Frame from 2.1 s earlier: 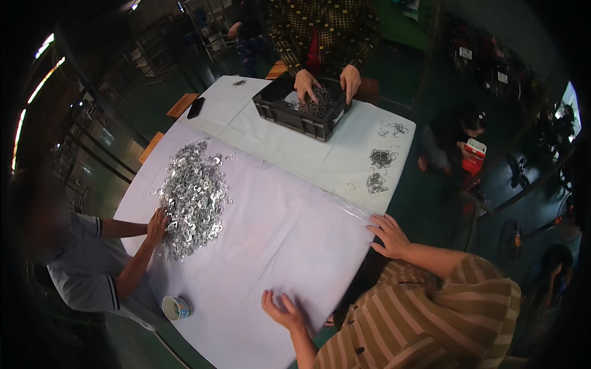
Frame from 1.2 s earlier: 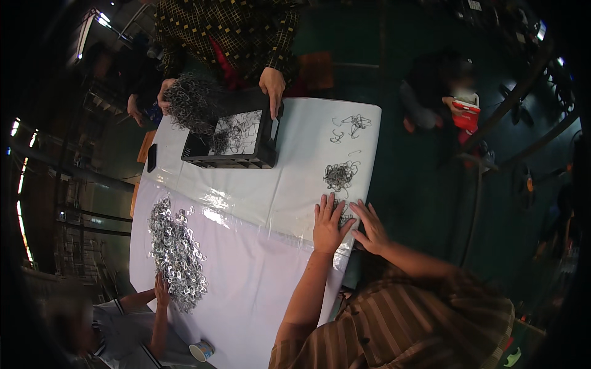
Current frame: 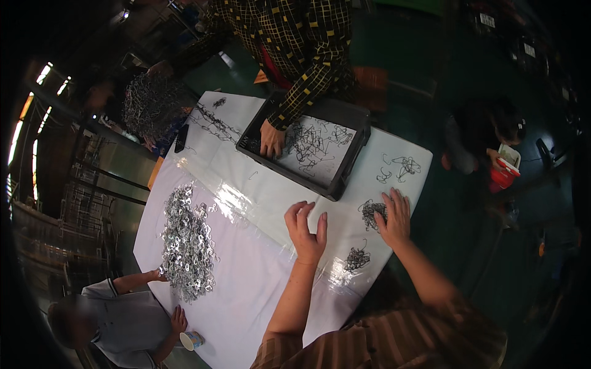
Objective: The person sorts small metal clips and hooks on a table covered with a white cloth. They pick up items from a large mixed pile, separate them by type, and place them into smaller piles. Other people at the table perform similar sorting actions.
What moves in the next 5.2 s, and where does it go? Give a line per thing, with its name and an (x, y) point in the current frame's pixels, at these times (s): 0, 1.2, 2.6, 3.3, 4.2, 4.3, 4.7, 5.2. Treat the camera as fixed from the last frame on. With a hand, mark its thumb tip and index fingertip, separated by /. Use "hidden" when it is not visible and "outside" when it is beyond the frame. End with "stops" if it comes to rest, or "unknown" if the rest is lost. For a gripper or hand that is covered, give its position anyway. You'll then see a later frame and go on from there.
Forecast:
black plastic crate: (305, 146) (213, 279) (304, 166) (321, 138) stops
heap of flat silver clips: (187, 244) (187, 244) (187, 244) (187, 244) (187, 244) (187, 244) (216, 265) (269, 279)
left hand: (328, 216)/(315, 204) (235, 340)/(229, 332) (345, 227)/(333, 228) (277, 289)/(261, 282) (233, 329)/(225, 323) (198, 297)/(188, 295) (216, 279)/(204, 271) (200, 259)/(191, 257)
right hand: (376, 213)/(385, 194) (381, 203)/(387, 186) (407, 149)/(381, 148) (333, 237)/(331, 210) (280, 321)/(269, 308) (276, 300)/(269, 283) (273, 307)/(270, 283) (275, 300)/(271, 279)

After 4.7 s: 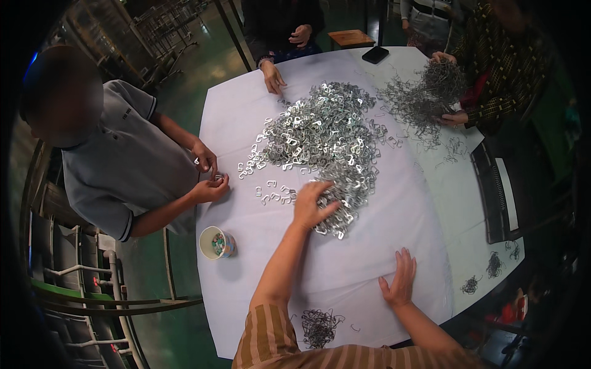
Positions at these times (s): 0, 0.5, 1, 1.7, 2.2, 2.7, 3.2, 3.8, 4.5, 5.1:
heap of flat silver clips: (340, 189) (362, 243) (378, 253) stops
thin wire hook: hidden hidden hidden hidden hidden hidden (280, 297) (276, 295) (280, 315) (363, 333)
left hand: (337, 204)/(329, 185) (325, 167)/(313, 155) (393, 280)/(392, 265) (354, 353)/(354, 345) (344, 315)/(339, 313) (255, 310)/(252, 309) (277, 304)/(275, 304) (271, 299)/(267, 299) (284, 318)/(280, 318) (366, 336)/(362, 336)
right hand: (380, 278)/(399, 254) (388, 274)/(406, 252) (410, 269)/(421, 251) (409, 301)/(423, 286) (409, 301)/(424, 288) (411, 303)/(426, 289) (410, 302)/(426, 289) (404, 302)/(421, 288) (416, 288)/(425, 279) (408, 308)/(409, 305)

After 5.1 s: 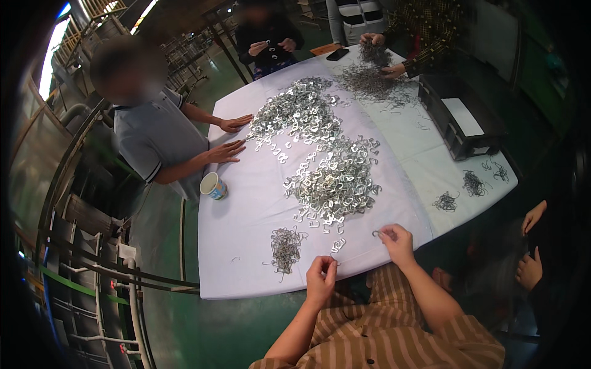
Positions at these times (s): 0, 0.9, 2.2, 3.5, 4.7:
thin wire hook: (331, 257) (345, 267) (347, 268) (353, 271) (341, 279)
flat silver clip: (377, 234) (360, 265) (358, 276) (353, 282) (348, 288)
left hand: (335, 262)/(332, 263) (349, 277)/(347, 277) (349, 277)/(347, 278) (352, 279)/(350, 278) (343, 286)/(342, 286)
right hand: (380, 234)/(381, 232) (369, 269)/(364, 260) (357, 280)/(358, 274) (360, 281)/(352, 278) (348, 247)/(343, 238)

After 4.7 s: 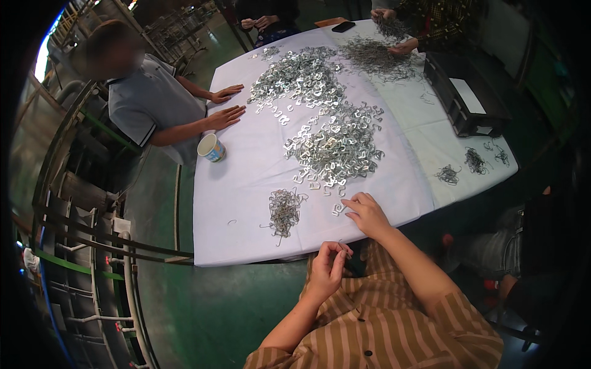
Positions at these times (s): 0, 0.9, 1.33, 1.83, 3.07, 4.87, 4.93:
flat silver clip: (338, 209) (349, 234) (351, 242) (353, 251) (353, 245) (352, 251) (352, 251)
left hand: (343, 252)/(342, 252) (353, 247)/(350, 246) (348, 250)/(347, 244) (299, 204)/(299, 203) (341, 242)/(340, 241) (344, 253)/(341, 252) (344, 253)/(341, 252)
right hand: (348, 213)/(344, 203) (355, 230)/(355, 233) (355, 243)/(355, 241) (358, 252)/(358, 248) (354, 250)/(353, 246) (354, 255)/(352, 250) (354, 256)/(352, 250)

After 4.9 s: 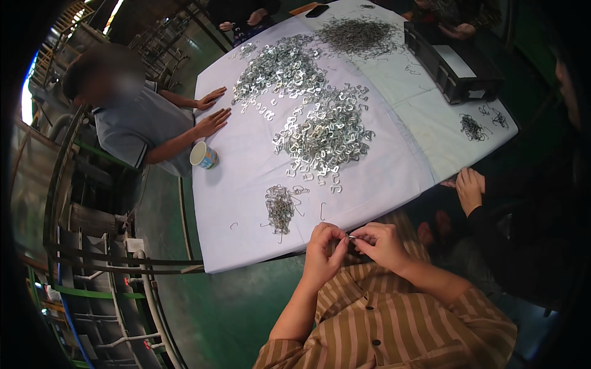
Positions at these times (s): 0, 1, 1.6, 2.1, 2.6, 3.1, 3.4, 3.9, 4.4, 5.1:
flat silver clip: (336, 189) (332, 186) (348, 223) (350, 231) (350, 238) (355, 232) (350, 228) (350, 223) (351, 228) hidden
left hand: (345, 239)/(341, 238) (354, 248)/(353, 245) (355, 238)/(352, 235) (326, 225)/(325, 224) (308, 214)/(307, 214) (304, 213)/(302, 215) (340, 232)/(336, 230) (348, 230)/(344, 228) (347, 229)/(345, 228) (356, 238)/(354, 236)
right hand: (355, 241)/(353, 235) (336, 189)/(335, 184) (359, 223)/(358, 220) (363, 232)/(360, 226) (363, 237)/(359, 230) (365, 230)/(363, 222) (359, 229)/(357, 219) (358, 232)/(353, 217) (358, 232)/(353, 215) (337, 185)/(334, 176)

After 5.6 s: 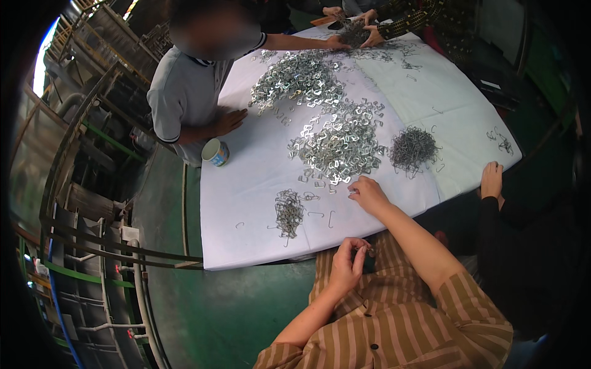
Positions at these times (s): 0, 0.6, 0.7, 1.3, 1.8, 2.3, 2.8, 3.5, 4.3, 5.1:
flat silver clip: (352, 192) (356, 203) (353, 202) (358, 229) (363, 239) (364, 243) (361, 242) (366, 245) hidden hidden
flat silver clip: hidden hidden hidden hidden hidden hidden hidden hidden (375, 181) (360, 230)
left hand: (363, 248)/(362, 246) (360, 241)/(359, 240) (361, 240)/(359, 239) (362, 242)/(358, 239) (359, 244)/(357, 240) (313, 221)/(311, 220) (349, 243)/(346, 243) (357, 246)/(355, 243) (364, 250)/(360, 249) (367, 244)/(362, 241)
right hand: (351, 198)/(351, 190) (358, 201)/(357, 197) (358, 205)/(357, 199) (366, 228)/(365, 225) (372, 236)/(371, 233) (373, 243)/(373, 238) (369, 244)/(373, 232) (375, 223)/(376, 213) (377, 183)/(377, 177) (364, 229)/(365, 230)

